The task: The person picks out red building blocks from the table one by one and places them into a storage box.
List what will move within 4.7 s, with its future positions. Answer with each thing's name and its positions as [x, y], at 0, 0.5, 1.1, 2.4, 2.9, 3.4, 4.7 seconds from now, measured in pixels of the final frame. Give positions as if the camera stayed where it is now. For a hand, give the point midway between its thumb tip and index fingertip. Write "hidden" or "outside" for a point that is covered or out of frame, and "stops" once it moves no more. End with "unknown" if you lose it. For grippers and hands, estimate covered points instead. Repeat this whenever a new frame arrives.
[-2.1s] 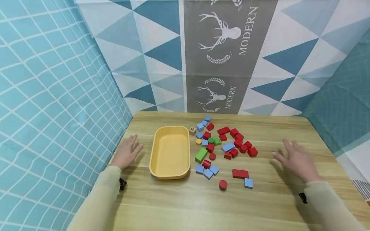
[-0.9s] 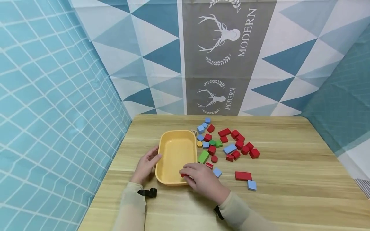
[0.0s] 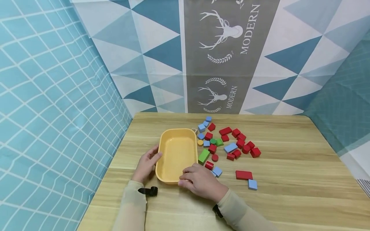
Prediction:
red cylinder block: [209, 166] [209, 166] [208, 166] [193, 154] [183, 160] [183, 164] [184, 164]
right hand: [175, 184] [182, 175] [206, 165] [188, 157] [176, 163] stops

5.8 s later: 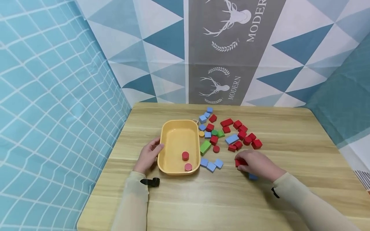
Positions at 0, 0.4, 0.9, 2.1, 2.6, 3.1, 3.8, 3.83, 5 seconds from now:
flat red rectangular block: [241, 163] [218, 142] [183, 144] [185, 149] [185, 149] [189, 150] stops
red disc block: [216, 149] [216, 149] [216, 149] [216, 149] [216, 149] [216, 149] [216, 149] [217, 148] [189, 137]
right hand: [235, 168] [212, 147] [176, 147] [178, 149] [178, 148] [180, 146] [215, 152] [214, 152] [185, 141]

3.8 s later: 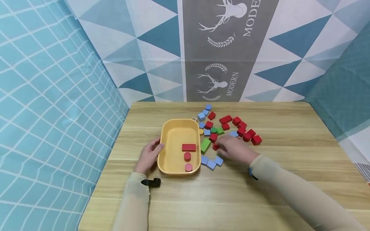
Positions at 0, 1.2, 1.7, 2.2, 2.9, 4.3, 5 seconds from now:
red disc block: [216, 146] [187, 136] [184, 142] stops
right hand: [213, 150] [183, 140] [179, 145] [178, 145] [179, 145] [179, 142] [210, 137]

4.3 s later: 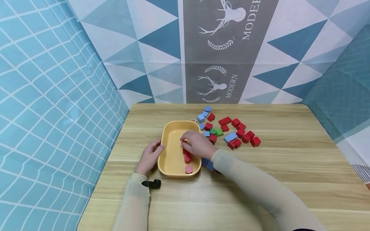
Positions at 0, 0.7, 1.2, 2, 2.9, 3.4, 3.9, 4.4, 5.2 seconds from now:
red cube block: [212, 139] [212, 139] [211, 138] [177, 153] [180, 156] stops
right hand: [179, 143] [210, 138] [209, 142] [176, 155] [177, 159] [177, 159] [175, 158] [202, 127] [203, 125]

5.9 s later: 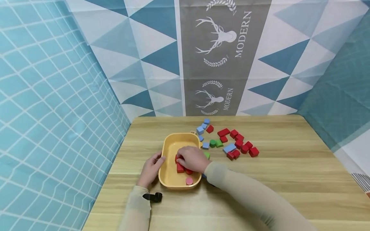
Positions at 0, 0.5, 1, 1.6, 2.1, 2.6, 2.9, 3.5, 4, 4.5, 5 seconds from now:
red triangular block: [210, 129] [210, 129] [210, 129] [210, 129] [210, 129] [209, 129] [209, 129] [206, 134] [203, 136] [202, 137] [189, 128]
right hand: [174, 161] [174, 159] [174, 160] [174, 159] [176, 153] [196, 129] [209, 126] [205, 133] [200, 138] [199, 136] [184, 129]

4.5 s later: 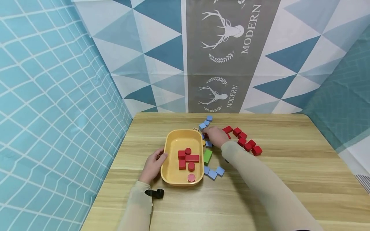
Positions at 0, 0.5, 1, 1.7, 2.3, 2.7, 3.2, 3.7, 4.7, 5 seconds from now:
red triangular block: [205, 135] [192, 125] hidden hidden [187, 150] [187, 150] [187, 150] [187, 150] hidden hidden
long red rectangular block: [227, 130] [227, 130] [227, 130] [227, 130] [227, 130] [224, 131] [222, 131] [221, 130] [181, 147] [181, 146]
right hand: [201, 134] [187, 126] [178, 153] [178, 152] [192, 133] [222, 134] [222, 133] [220, 131] [178, 151] [179, 149]

